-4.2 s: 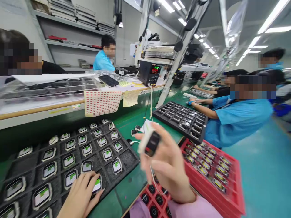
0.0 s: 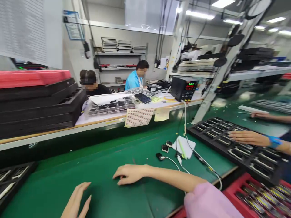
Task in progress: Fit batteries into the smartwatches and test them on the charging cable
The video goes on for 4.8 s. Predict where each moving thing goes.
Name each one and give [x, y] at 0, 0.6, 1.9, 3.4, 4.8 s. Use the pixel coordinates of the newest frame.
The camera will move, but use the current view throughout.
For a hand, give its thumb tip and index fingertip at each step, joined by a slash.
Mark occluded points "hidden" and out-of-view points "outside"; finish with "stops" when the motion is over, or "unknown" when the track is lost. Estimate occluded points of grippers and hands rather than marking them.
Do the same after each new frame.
left hand: [96, 192]/[97, 180] [169, 157]/[170, 152] [131, 127]/[131, 124] [136, 130]/[137, 129] [135, 132]/[135, 128]
right hand: [119, 186]/[113, 181] [173, 153]/[168, 147] [135, 127]/[133, 124] [136, 129]/[133, 127] [141, 161]/[139, 159]

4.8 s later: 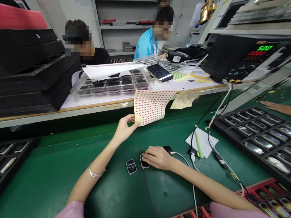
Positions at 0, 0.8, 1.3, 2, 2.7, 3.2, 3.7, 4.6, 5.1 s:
smartwatch with dark screen: [131, 167] [131, 167] [131, 167] [129, 166] [133, 167] [132, 168] [128, 174] stops
smartwatch with dark screen: [144, 162] [144, 162] [144, 162] [144, 162] [144, 162] [144, 162] [144, 162] [144, 162] [144, 146]
light green pen: [199, 145] [199, 145] [199, 145] [199, 145] [190, 149] [181, 154] [152, 156] [142, 160] [157, 159]
sheet of red stickers: [151, 107] [153, 103] [152, 105] [150, 100] stops
left hand: [141, 122]/[141, 117] [144, 120]/[146, 116] [140, 123]/[140, 115] [124, 151]/[125, 143] [134, 172]/[132, 160] [136, 174]/[132, 164] [133, 181]/[128, 169] [133, 181]/[127, 170] [131, 178]/[129, 167]
right hand: [145, 156]/[143, 154] [145, 116]/[141, 114] [146, 117]/[143, 118] [129, 162]/[132, 163] [197, 141]/[195, 134] [166, 157]/[167, 149] [139, 153]/[133, 159] [125, 167]/[129, 171] [146, 145]/[143, 140]

